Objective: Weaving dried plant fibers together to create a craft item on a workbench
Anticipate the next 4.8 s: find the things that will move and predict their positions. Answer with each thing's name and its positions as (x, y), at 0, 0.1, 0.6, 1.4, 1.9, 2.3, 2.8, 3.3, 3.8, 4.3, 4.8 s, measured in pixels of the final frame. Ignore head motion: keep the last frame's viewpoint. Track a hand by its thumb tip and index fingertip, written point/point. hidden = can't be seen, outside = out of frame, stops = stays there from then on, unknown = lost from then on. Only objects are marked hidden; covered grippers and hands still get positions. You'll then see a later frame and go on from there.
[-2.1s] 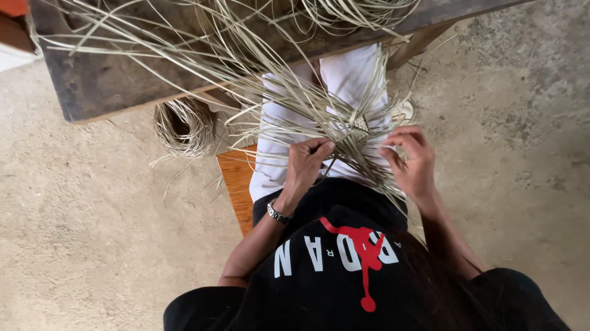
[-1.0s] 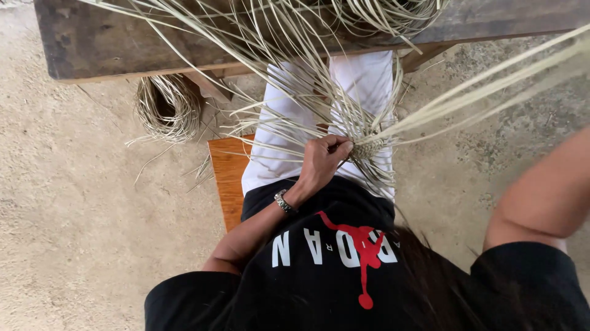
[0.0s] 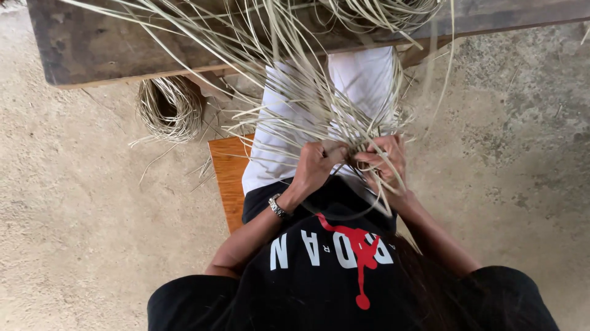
partly woven dried fiber piece: (356, 147) (358, 147) (351, 140) (358, 142) (355, 146) (356, 147) (354, 145) (357, 144) (357, 135) stops
left hand: (348, 149)/(353, 146) (349, 147)/(352, 146) (347, 149)/(346, 156) (353, 145)/(355, 150) (354, 146)/(350, 149) (362, 148)/(359, 153) (358, 149)/(355, 150) (361, 149)/(356, 160) (362, 138)/(357, 148) (351, 147)/(348, 155) (355, 149)/(348, 143)
right hand: (357, 162)/(356, 156) (354, 161)/(358, 154) (340, 130)/(347, 127) (363, 146)/(354, 150) (354, 143)/(354, 143) (364, 146)/(358, 150) (360, 143)/(361, 143) (367, 134)/(361, 138) (365, 140)/(367, 146) (361, 122)/(364, 130) (362, 132)/(364, 131)

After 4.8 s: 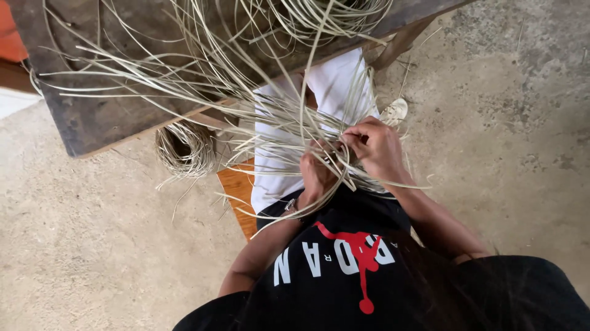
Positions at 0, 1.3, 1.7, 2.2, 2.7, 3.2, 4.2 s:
left hand: (343, 154)/(335, 148) (337, 146)/(330, 148) (289, 107)/(289, 107) (220, 77)/(222, 81) (287, 142)/(278, 142) (327, 158)/(325, 163) (340, 144)/(337, 162)
right hand: (342, 136)/(345, 135) (329, 183)/(331, 184) (349, 188)/(356, 188) (406, 185)/(413, 184) (374, 155)/(383, 154) (335, 165)/(340, 167) (349, 162)/(351, 163)

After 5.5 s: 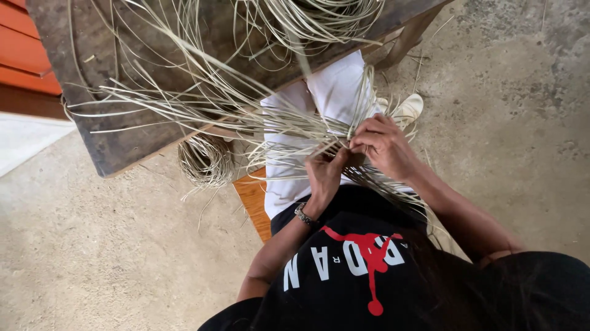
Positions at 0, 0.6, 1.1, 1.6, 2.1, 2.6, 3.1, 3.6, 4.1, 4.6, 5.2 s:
partly woven dried fiber piece: (350, 149) (351, 151) (351, 151) (353, 150) (354, 148) (354, 150) (353, 152) (353, 157) (359, 156) (351, 157) (345, 160)
left hand: (350, 148)/(350, 153) (349, 145)/(347, 148) (340, 123)/(335, 119) (234, 88)/(213, 86) (343, 162)/(337, 156) (336, 153)/(331, 158) (335, 155)/(335, 156) (345, 159)/(345, 159) (344, 159)/(345, 161) (342, 164)/(345, 160) (338, 167)/(340, 162)
right hand: (347, 149)/(355, 149) (300, 216)/(290, 213) (352, 169)/(359, 182) (354, 165)/(360, 179) (356, 166)/(360, 180) (352, 162)/(360, 178) (365, 167)/(369, 159) (355, 156)/(342, 155) (524, 41)/(484, 35) (339, 160)/(350, 152) (332, 159)/(339, 158)

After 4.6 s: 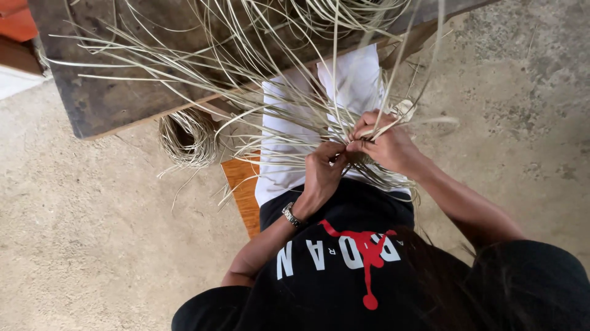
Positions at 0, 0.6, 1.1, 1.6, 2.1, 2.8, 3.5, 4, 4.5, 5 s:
partly woven dried fiber piece: (356, 149) (351, 152) (352, 156) (353, 151) (349, 151) stops
left hand: (347, 155)/(350, 152) (344, 157)/(347, 152) (346, 156)/(348, 156) (344, 156)/(347, 152) (342, 156)/(342, 156) (337, 149)/(338, 146) (339, 154)/(338, 155) (336, 151)/(341, 153) (341, 153)/(340, 155) (343, 151)/(346, 152)
right hand: (345, 151)/(356, 145) (340, 148)/(347, 148) (355, 164)/(347, 167) (353, 164)/(350, 167) (330, 136)/(338, 139) (334, 156)/(343, 148) (323, 146)/(329, 138) (345, 157)/(343, 157) (340, 141)/(336, 145) (351, 152)/(350, 150)

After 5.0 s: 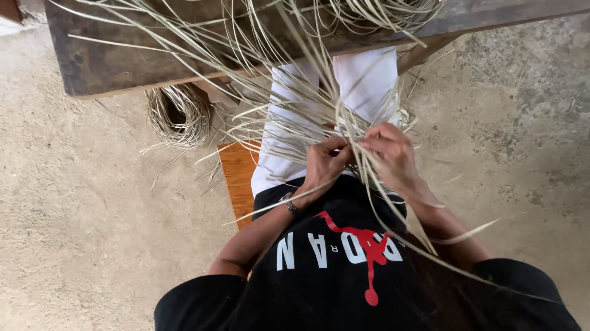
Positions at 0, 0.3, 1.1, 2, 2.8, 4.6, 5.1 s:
partly woven dried fiber piece: (356, 149) (358, 151) (362, 152) (366, 152) (364, 151) (359, 134) (352, 131)
left hand: (356, 148)/(359, 149) (358, 151)/(359, 155) (357, 149)/(359, 156) (362, 152)/(363, 161) (364, 159)/(362, 157) (319, 79)/(321, 77) (245, 27)/(243, 45)
right hand: (361, 150)/(360, 148) (368, 156)/(365, 157) (369, 160)/(369, 162) (375, 155)/(378, 163) (369, 140)/(372, 138) (369, 178)/(373, 178) (416, 211)/(432, 209)

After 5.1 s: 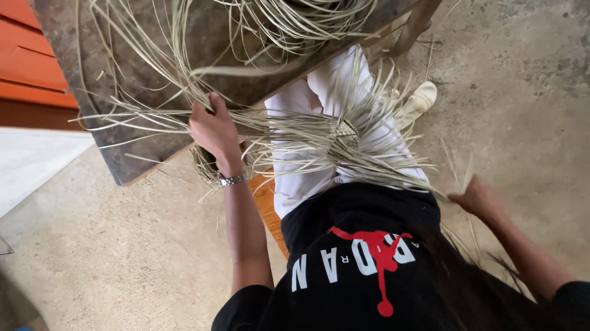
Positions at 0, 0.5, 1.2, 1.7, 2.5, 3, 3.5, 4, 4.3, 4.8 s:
partly woven dried fiber piece: (343, 140) (339, 139) (334, 142) (324, 153) (329, 146) (340, 148) (337, 158) (340, 164) (328, 169) (339, 163)
left hand: (211, 93)/(216, 107) (308, 138)/(305, 140) (336, 134)/(328, 144) (178, 57)/(183, 64) (237, 140)/(236, 135) (333, 172)/(334, 181) (288, 96)/(277, 96) (292, 110)/(294, 114) (176, 97)/(183, 100) (172, 60)/(142, 72)
right hand: (451, 195)/(471, 188) (338, 162)/(352, 154) (339, 158)/(348, 171) (346, 166)/(352, 179) (332, 171)/(349, 171) (351, 163)/(362, 173) (352, 174)/(358, 182) (357, 180)/(364, 188) (363, 179)/(366, 189) (359, 179)/(367, 184)

